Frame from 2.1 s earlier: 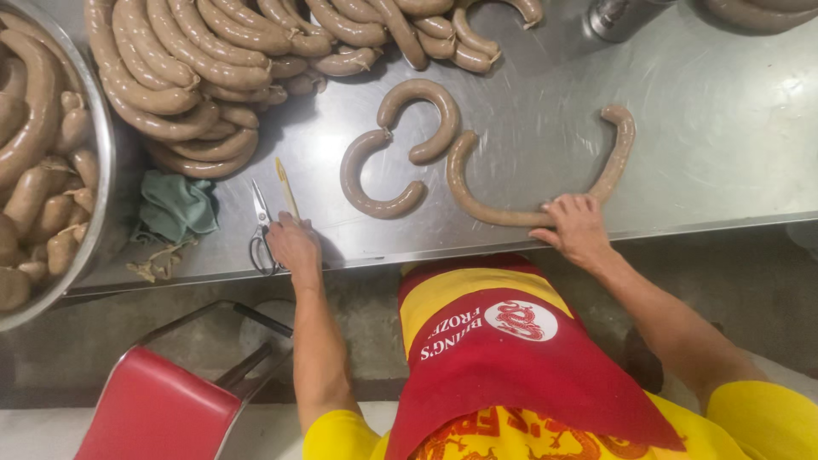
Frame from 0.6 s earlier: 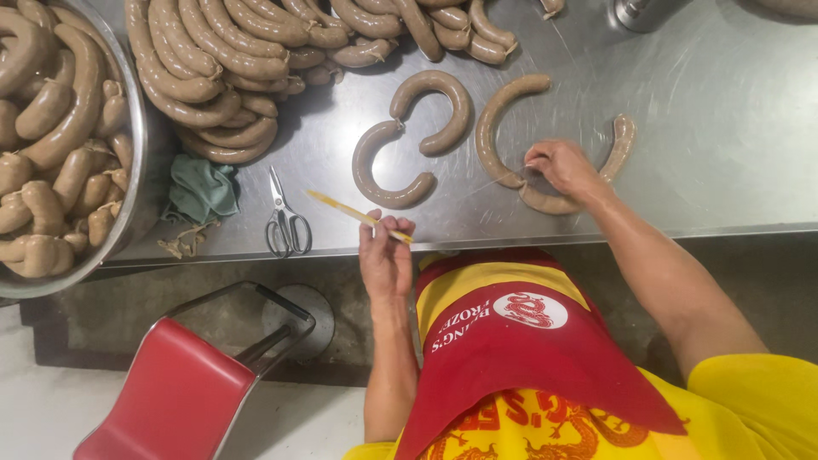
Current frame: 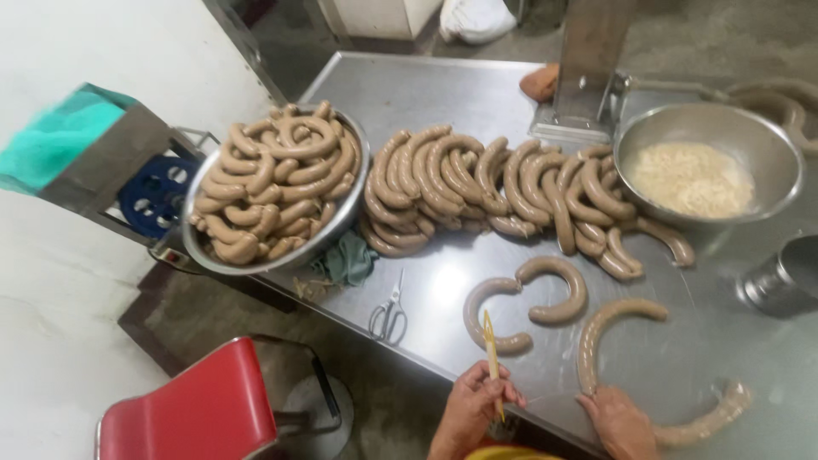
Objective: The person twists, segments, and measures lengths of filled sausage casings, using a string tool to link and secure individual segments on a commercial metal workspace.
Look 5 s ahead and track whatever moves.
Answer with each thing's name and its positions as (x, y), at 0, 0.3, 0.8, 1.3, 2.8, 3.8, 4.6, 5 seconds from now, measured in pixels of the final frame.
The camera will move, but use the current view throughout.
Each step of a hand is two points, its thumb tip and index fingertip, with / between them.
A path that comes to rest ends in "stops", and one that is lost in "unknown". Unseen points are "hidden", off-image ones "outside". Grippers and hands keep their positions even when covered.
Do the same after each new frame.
yellow netting needle with string: (492, 363) (480, 365) (569, 364) hidden (592, 415) (561, 344) (638, 447) (576, 311)
long curved sausage: (598, 399) (596, 391) (613, 381) (599, 392) (616, 395) (616, 385) (629, 390) (637, 377)
left hand: (502, 383)/(506, 377) (483, 370)/(492, 372) (566, 373)/(568, 369) (595, 325)/(604, 332) (577, 422)/(579, 420) (581, 345)/(583, 348) (639, 454)/(647, 444) (566, 289)/(572, 299)
right hand: (579, 405)/(600, 399) (599, 396)/(599, 409) (613, 382)/(617, 377) (619, 381)/(617, 377) (624, 407)/(616, 409) (616, 395)/(617, 403) (645, 397)/(628, 396) (634, 386)/(631, 388)

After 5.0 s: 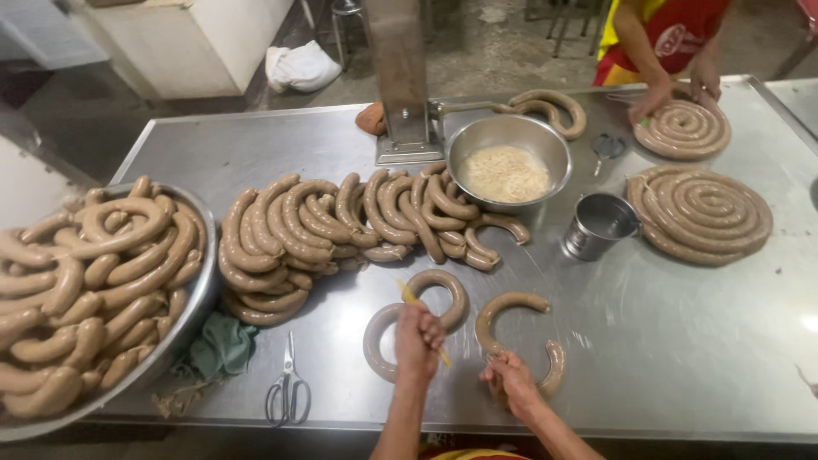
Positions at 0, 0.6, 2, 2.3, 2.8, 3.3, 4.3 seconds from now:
yellow netting needle with string: (423, 321) (330, 368) (477, 455) (411, 426) (457, 453) outside (450, 455)
long curved sausage: (495, 351) (469, 304) (453, 350) (449, 356) (453, 372) (448, 379) (444, 364)
left hand: (409, 305)/(417, 312) (324, 354)/(337, 356) (478, 432)/(485, 431) (391, 394)/(397, 395) (454, 426)/(461, 430) outside outside/(435, 441)
right hand: (496, 360)/(495, 363) (461, 307)/(462, 295) (484, 434)/(475, 443) (473, 452)/outside (468, 449)/outside (461, 452)/(459, 455) outside/(427, 444)

